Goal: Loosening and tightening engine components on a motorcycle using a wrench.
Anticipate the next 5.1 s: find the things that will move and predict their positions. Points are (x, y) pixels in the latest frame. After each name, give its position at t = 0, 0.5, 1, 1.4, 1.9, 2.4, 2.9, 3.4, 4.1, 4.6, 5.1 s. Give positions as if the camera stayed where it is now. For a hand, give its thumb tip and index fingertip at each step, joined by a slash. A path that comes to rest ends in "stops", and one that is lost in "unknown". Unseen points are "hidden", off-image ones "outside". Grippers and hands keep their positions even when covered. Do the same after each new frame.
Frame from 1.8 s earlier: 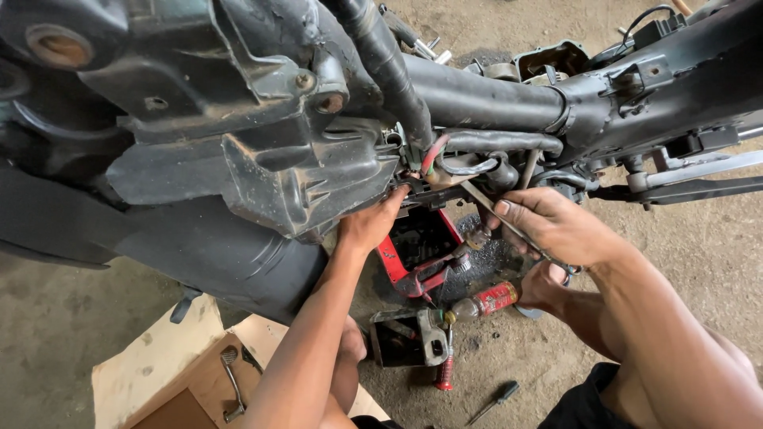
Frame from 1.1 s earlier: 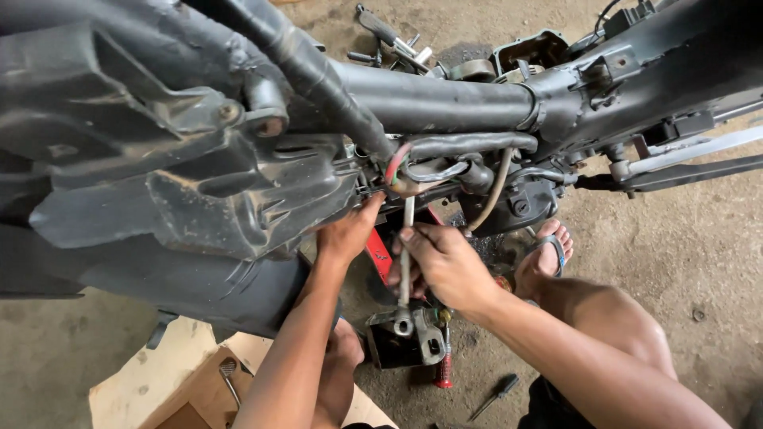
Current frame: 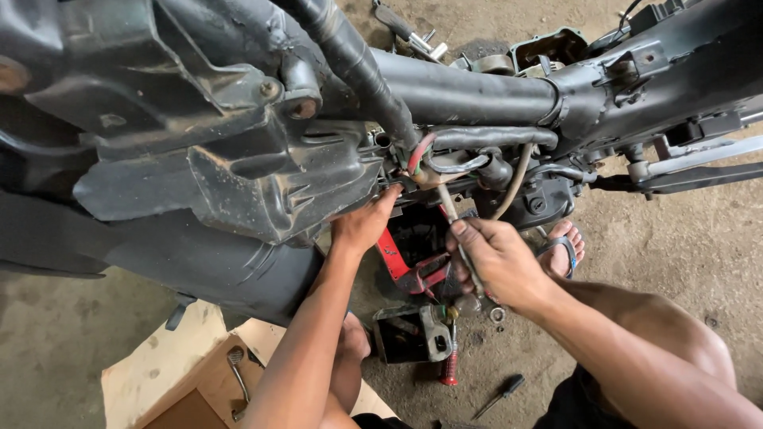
silver double-ended ring wrench: (463, 241) (485, 233) (495, 224) (498, 224) (492, 226) (459, 248) (417, 249) (437, 253) (493, 233) (501, 226) (502, 215)
left hand: (398, 183)/(387, 184) (395, 185)/(381, 172) (393, 185)/(386, 178) (394, 184)/(379, 175) (394, 182)/(382, 183) (393, 203)/(387, 199) (384, 202)/(393, 191) (394, 194)/(390, 192) (396, 188)/(386, 186) stops
right hand: (457, 223)/(450, 251) (475, 209)/(474, 242) (478, 208)/(481, 241) (482, 205)/(482, 240) (477, 208)/(479, 241) (455, 228)/(444, 258) (423, 227)/(407, 248) (436, 237)/(421, 256) (481, 218)/(480, 245) (487, 211)/(488, 240) (490, 204)/(495, 233)

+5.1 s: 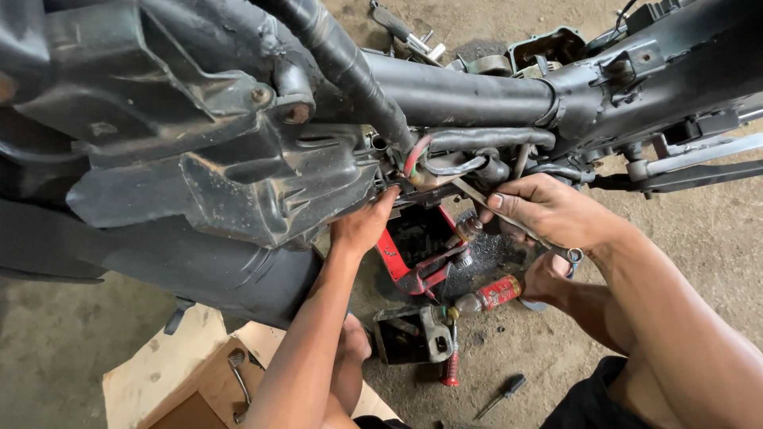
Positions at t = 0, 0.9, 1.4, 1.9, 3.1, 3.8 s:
silver double-ended ring wrench: (503, 213) (478, 236) (473, 237) (471, 239) (433, 248) (501, 228)
left hand: (395, 186)/(380, 172) (398, 185)/(383, 172) (400, 191)/(385, 194) (397, 187)/(386, 179) stops
right hand: (491, 203)/(496, 231) (476, 223)/(466, 244) (472, 221)/(465, 241) (469, 225)/(460, 242) (432, 238)/(418, 250) (492, 213)/(486, 242)

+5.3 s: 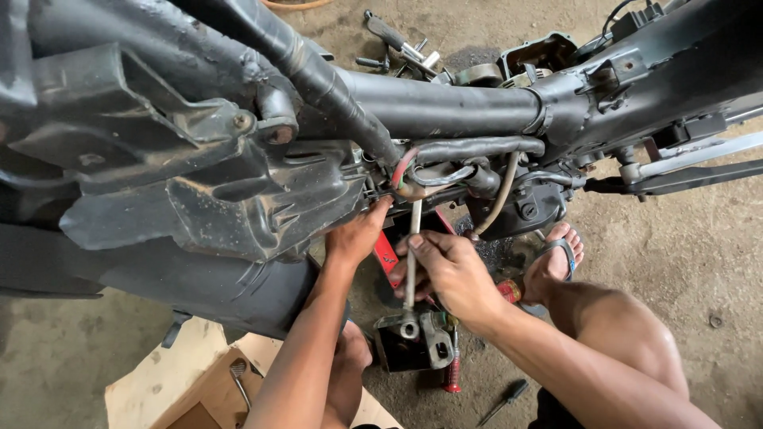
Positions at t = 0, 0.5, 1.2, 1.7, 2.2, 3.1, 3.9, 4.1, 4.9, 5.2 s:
silver double-ended ring wrench: (412, 255) (399, 255) (469, 241) (483, 234) (481, 233) (408, 256) (422, 257) (413, 259) (486, 237) (486, 233)
left hand: (388, 196)/(379, 203) (386, 194)/(374, 194) (391, 199)/(376, 201) (388, 197)/(378, 182) (387, 196)/(384, 193) (383, 211)/(390, 195) (385, 201)/(381, 191) (386, 200)/(384, 191) (387, 203)/(373, 197) (387, 197)/(362, 176)
right hand: (417, 238)/(401, 252) (400, 240)/(388, 252) (465, 232)/(457, 251) (471, 221)/(466, 243) (472, 221)/(466, 246) (412, 238)/(400, 260) (421, 244)/(413, 265) (410, 251)/(408, 273) (475, 218)/(479, 254) (474, 213)/(476, 248)

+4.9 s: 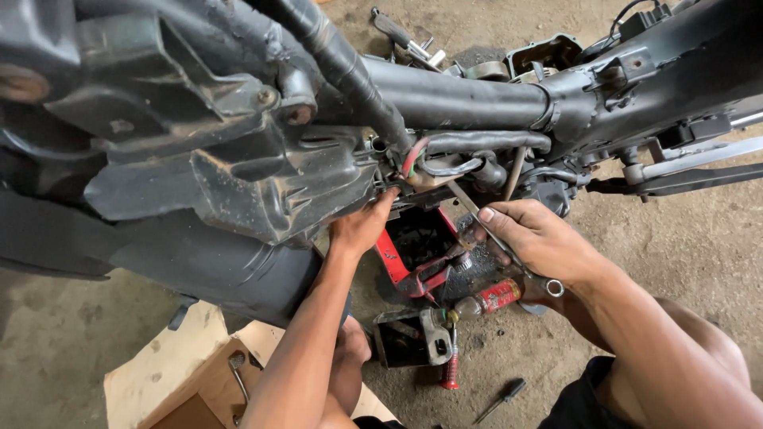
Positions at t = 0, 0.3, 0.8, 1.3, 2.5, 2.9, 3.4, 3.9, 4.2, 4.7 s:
silver double-ended ring wrench: (494, 230) (493, 226) (500, 218) (500, 216) (426, 252) (412, 250) (421, 252) (482, 239) (479, 237) (494, 225)
left hand: (394, 196)/(380, 190) (394, 189)/(370, 168) (396, 188)/(373, 169) (394, 189)/(382, 176) (392, 199)/(383, 192) (395, 190)/(387, 189) (396, 190)/(385, 189) (405, 190)/(381, 178) (400, 184)/(380, 175) (392, 192)/(391, 178)
right hand: (483, 211)/(485, 246) (482, 205)/(483, 240) (489, 203)/(489, 233) (489, 202)/(485, 230) (429, 230)/(412, 256) (418, 228)/(402, 253) (422, 233)/(406, 253) (479, 216)/(468, 245) (472, 216)/(464, 247) (479, 209)/(479, 240)

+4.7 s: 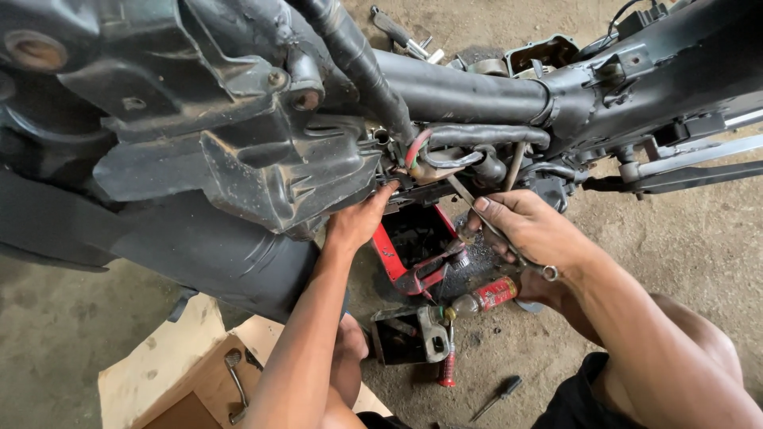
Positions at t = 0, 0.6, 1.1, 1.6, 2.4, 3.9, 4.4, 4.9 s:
silver double-ended ring wrench: (492, 219) (495, 213) (481, 228) (455, 249) (414, 251) (485, 230) (498, 221) (503, 210)
left hand: (391, 188)/(389, 174) (399, 186)/(381, 176) (400, 186)/(380, 184) (384, 221)/(379, 211) (381, 211)/(390, 198) (397, 198)/(387, 195) (401, 189)/(389, 193) (403, 187)/(388, 190)
right hand: (478, 203)/(477, 234) (483, 198)/(483, 227) (472, 209)/(466, 239) (456, 228)/(441, 260) (417, 225)/(403, 249) (479, 218)/(470, 243) (487, 206)/(480, 232) (492, 197)/(494, 223)

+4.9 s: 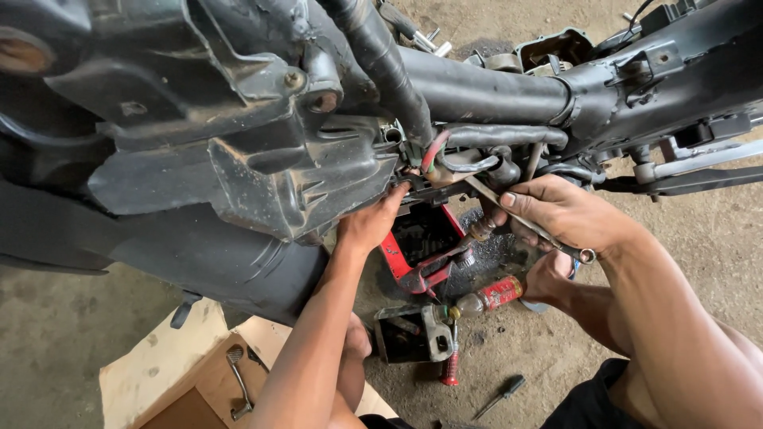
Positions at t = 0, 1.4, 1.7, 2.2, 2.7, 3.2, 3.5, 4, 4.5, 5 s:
silver double-ended ring wrench: (516, 212) (440, 252) (426, 247) (408, 244) (429, 244) (486, 264) (469, 303) (458, 298) (450, 294) (444, 297)
left hand: (411, 185)/(395, 188) (406, 188)/(398, 186) (406, 186)/(393, 188) (394, 196)/(398, 189) (414, 174)/(399, 160) (392, 188)/(387, 176) (402, 187)/(390, 190) (396, 212)/(364, 185) (404, 210)/(359, 182) (425, 209)/(373, 184)
right hand: (506, 198)/(507, 225) (441, 228)/(425, 253) (429, 221)/(413, 248) (416, 219)/(401, 244) (428, 224)/(416, 246) (484, 264)/(481, 292) (470, 313)/(476, 338) (464, 302)/(462, 298) (449, 297)/(452, 298) (442, 303)/(445, 302)

